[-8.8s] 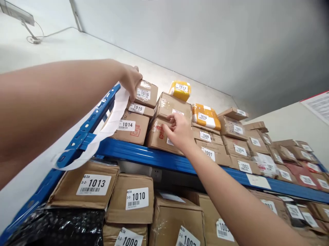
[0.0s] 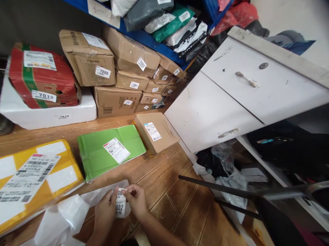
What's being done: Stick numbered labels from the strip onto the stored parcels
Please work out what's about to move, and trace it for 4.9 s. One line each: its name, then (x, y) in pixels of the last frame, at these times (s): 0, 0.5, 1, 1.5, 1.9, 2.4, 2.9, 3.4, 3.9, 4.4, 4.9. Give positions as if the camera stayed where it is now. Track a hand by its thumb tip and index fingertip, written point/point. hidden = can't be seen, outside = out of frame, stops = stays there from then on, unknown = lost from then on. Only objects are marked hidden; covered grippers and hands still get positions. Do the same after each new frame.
strip of numbered labels: (121, 204) (132, 195) (144, 217) (118, 209) (125, 181) (109, 178) (100, 208) (106, 206) (104, 233) outside outside
green box: (112, 150) (112, 150) (112, 150) (112, 150) (113, 150) (119, 153) (124, 147) stops
yellow-taped white box: (35, 181) (35, 181) (35, 181) (35, 181) (35, 181) (35, 181) (35, 181) (35, 181) (35, 181) (37, 160) (76, 175)
label 1001: (120, 193) (130, 184) (160, 157) hidden hidden hidden hidden hidden hidden hidden hidden
label 1002: hidden hidden hidden (120, 194) (120, 171) (110, 158) (108, 187) (111, 191) (128, 180) hidden hidden
left hand: (118, 188)/(120, 195) (133, 183)/(130, 190) (143, 211)/(132, 224) (115, 196)/(115, 204) (114, 176)/(117, 176) (105, 159)/(108, 162) (106, 185)/(108, 195) (111, 188)/(112, 193) (110, 224)/(102, 233) outside (60, 217)/(72, 228)
right hand: (121, 189)/(124, 193) (134, 180)/(134, 183) (161, 155)/(163, 156) (148, 161)/(149, 160) (138, 147)/(140, 148) (121, 177)/(126, 182) (113, 186)/(114, 185) (114, 188)/(118, 190) (130, 180)/(129, 181) unknown

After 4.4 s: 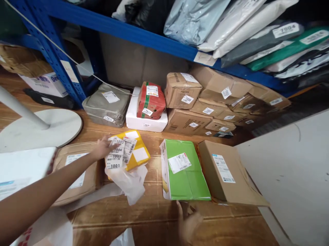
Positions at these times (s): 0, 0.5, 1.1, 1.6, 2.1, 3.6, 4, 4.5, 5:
strip of numbered labels: (115, 154) (134, 235) (142, 244) (134, 245) (134, 241) outside outside outside outside
yellow-taped white box: (131, 150) (147, 176) stops
label 1004: hidden hidden hidden hidden hidden hidden outside (6, 245) outside
left hand: (122, 144)/(117, 148) (141, 210)/(142, 225) (142, 218)/(134, 230) (139, 214)/(134, 222) (137, 221)/(135, 232) outside outside outside outside

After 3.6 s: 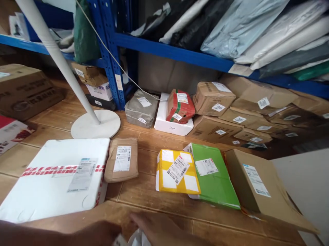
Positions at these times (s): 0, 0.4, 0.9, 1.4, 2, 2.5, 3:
strip of numbered labels: (121, 241) (86, 216) (88, 211) (89, 216) (91, 230) (75, 224) (38, 185)
flat brown paper parcel: (122, 159) (122, 159) (122, 159) (122, 159) (122, 159) (122, 159) (134, 164)
label 1004: hidden (93, 198) (96, 194) (96, 198) (108, 194) hidden hidden
left hand: outside (94, 195)/(88, 208) (93, 191)/(91, 204) (94, 198)/(93, 207) (98, 217)/(95, 225) (66, 213)/(68, 216) (43, 173)/(48, 179)
right hand: outside/(126, 215) (95, 194)/(99, 193) (101, 189)/(101, 190) (101, 194)/(103, 195) (115, 189)/(114, 191) (119, 178)/(126, 171) (118, 152)/(120, 141)

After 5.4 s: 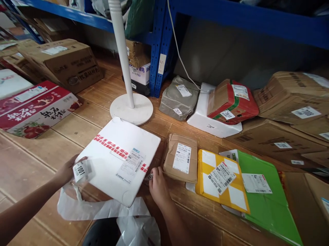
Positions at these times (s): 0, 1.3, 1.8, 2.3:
strip of numbered labels: (82, 171) hidden hidden (99, 132)
white foam box with red-printed tape: (119, 159) (118, 159) (121, 167) (130, 149)
right hand: (155, 180)/(150, 175) (146, 139)/(154, 133) (137, 190)/(149, 180) (113, 180)/(114, 182)

